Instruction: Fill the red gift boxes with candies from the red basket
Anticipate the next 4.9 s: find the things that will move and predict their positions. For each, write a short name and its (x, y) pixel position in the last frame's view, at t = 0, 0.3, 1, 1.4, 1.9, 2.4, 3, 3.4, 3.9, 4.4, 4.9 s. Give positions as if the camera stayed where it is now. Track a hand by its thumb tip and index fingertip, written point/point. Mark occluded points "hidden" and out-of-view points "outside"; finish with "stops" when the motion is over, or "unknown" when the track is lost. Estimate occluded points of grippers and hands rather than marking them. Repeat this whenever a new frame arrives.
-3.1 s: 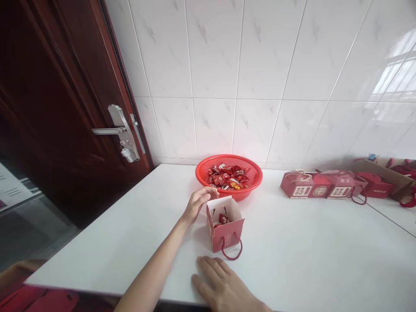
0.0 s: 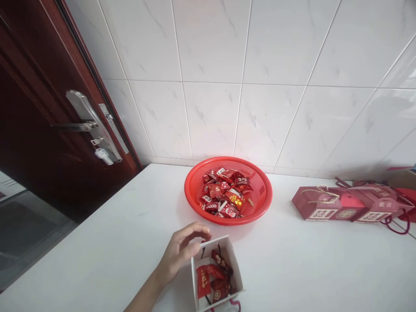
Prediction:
dusty red gift box with gold characters: (216, 276) (214, 274) (225, 275) (228, 276) (228, 273) (228, 272) (228, 273) (232, 271) (235, 264) stops
left hand: (200, 241)/(209, 236) (200, 241)/(207, 234) (203, 257)/(208, 259) (208, 279)/(218, 275) (212, 273)/(217, 273) (218, 269)/(220, 272) (219, 248)/(225, 242) (225, 264)/(232, 254) (230, 269)/(229, 253) (227, 259)/(229, 253) (212, 244)/(212, 250)

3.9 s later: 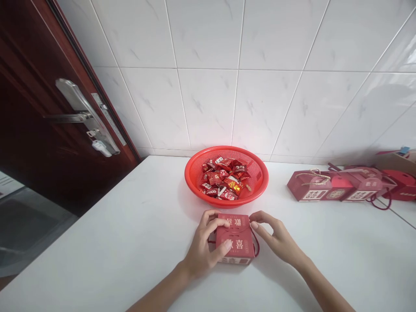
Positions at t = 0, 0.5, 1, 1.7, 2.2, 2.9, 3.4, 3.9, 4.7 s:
dusty red gift box with gold characters: (234, 239) (233, 239) (233, 238) (231, 239) (229, 240) (232, 239) (237, 234) (239, 232) (317, 207)
left hand: (229, 242)/(229, 229) (227, 234)/(228, 230) (213, 223)/(212, 227) (211, 222)/(210, 224) (207, 225)/(207, 223) (207, 239)/(227, 213) (221, 228)/(241, 204) (236, 230)/(244, 203) (247, 261)/(258, 260)
right hand: (251, 220)/(248, 225) (252, 229)/(247, 234) (240, 240)/(240, 232) (241, 235)/(238, 233) (238, 237)/(236, 234) (241, 225)/(248, 231) unknown

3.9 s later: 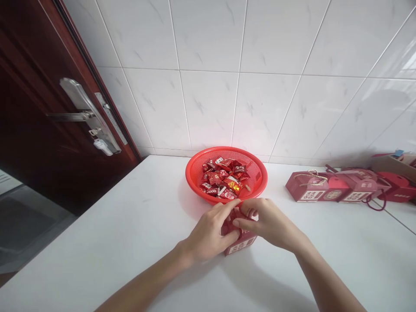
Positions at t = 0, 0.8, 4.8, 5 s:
dusty red gift box with gold characters: (239, 231) (315, 207) (367, 213) (367, 213)
left hand: (236, 229)/(244, 203) (246, 260)/(257, 259) unknown
right hand: (237, 221)/(246, 228) (325, 187)/(330, 195) (281, 213)/(279, 214) (270, 217)/(267, 211)

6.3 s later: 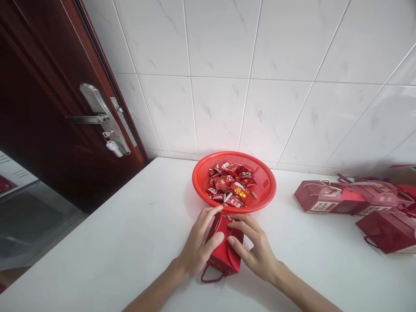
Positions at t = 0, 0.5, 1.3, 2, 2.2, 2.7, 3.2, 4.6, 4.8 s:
bright red gift box with round gold emblem: (224, 244) (223, 242) (224, 242) (225, 251) (225, 251) (226, 252) (229, 257) (232, 251) (232, 251)
left hand: (221, 230)/(223, 208) (209, 218)/(218, 207) (203, 221)/(213, 219) (218, 227)/(225, 232) (219, 234)/(224, 231) (220, 245)/(225, 232) (217, 297)/(226, 215) (207, 233)/(222, 218) (206, 217)/(217, 216)
right hand: (231, 236)/(227, 229) (244, 244)/(249, 245) (251, 243)/(232, 234) (244, 258)/(235, 219) (244, 259)/(234, 219) (245, 259)/(234, 218) (246, 257)/(236, 217) (239, 207)/(227, 194) unknown

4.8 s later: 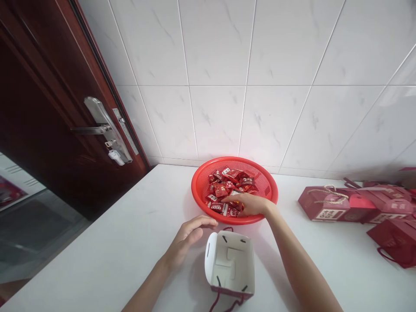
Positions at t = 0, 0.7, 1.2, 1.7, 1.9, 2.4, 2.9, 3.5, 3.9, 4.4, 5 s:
red candy packet with white label: hidden (217, 210) (204, 215) (205, 219) (204, 219) (205, 226) (203, 230) (198, 221) (199, 218) (197, 216) (194, 215)
red candy packet with gold print: hidden hidden hidden hidden hidden hidden hidden hidden (230, 173) (208, 219) (205, 216)
left hand: (204, 228)/(217, 226) (209, 220)/(215, 220) (204, 217)/(209, 223) (206, 221)/(214, 214) (205, 221)/(212, 212) (206, 222)/(206, 236) (205, 220)/(207, 236) (200, 211)/(204, 221) (203, 212)/(206, 216) (202, 212)/(207, 208) (204, 214)/(205, 209)

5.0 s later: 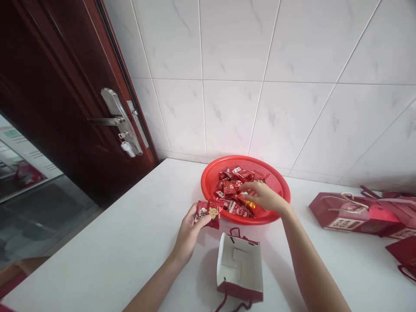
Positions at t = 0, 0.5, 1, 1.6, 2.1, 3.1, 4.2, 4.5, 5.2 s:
bright red gift box with round gold emblem: (240, 268) (240, 268) (240, 268) (240, 268) (240, 268) (247, 282) (247, 277) stops
red candy packet with white label: (203, 211) (203, 212) (202, 212) (201, 212) (203, 215) (218, 236) (223, 241) stops
red and white wrapped candy: hidden (243, 206) (243, 197) (228, 207) (229, 215) hidden hidden hidden hidden
left hand: (213, 211)/(213, 207) (213, 212)/(213, 208) (213, 212)/(213, 207) (213, 211)/(212, 203) (219, 222)/(213, 205) (222, 254)/(230, 226) (226, 255)/(233, 231) stops
right hand: (243, 196)/(236, 194) (246, 215)/(237, 206) (239, 204)/(244, 200) (215, 209)/(232, 203) (216, 219)/(215, 206) (252, 271)/(246, 278) (256, 273)/(252, 284) (259, 266)/(252, 276) (253, 265)/(251, 275)

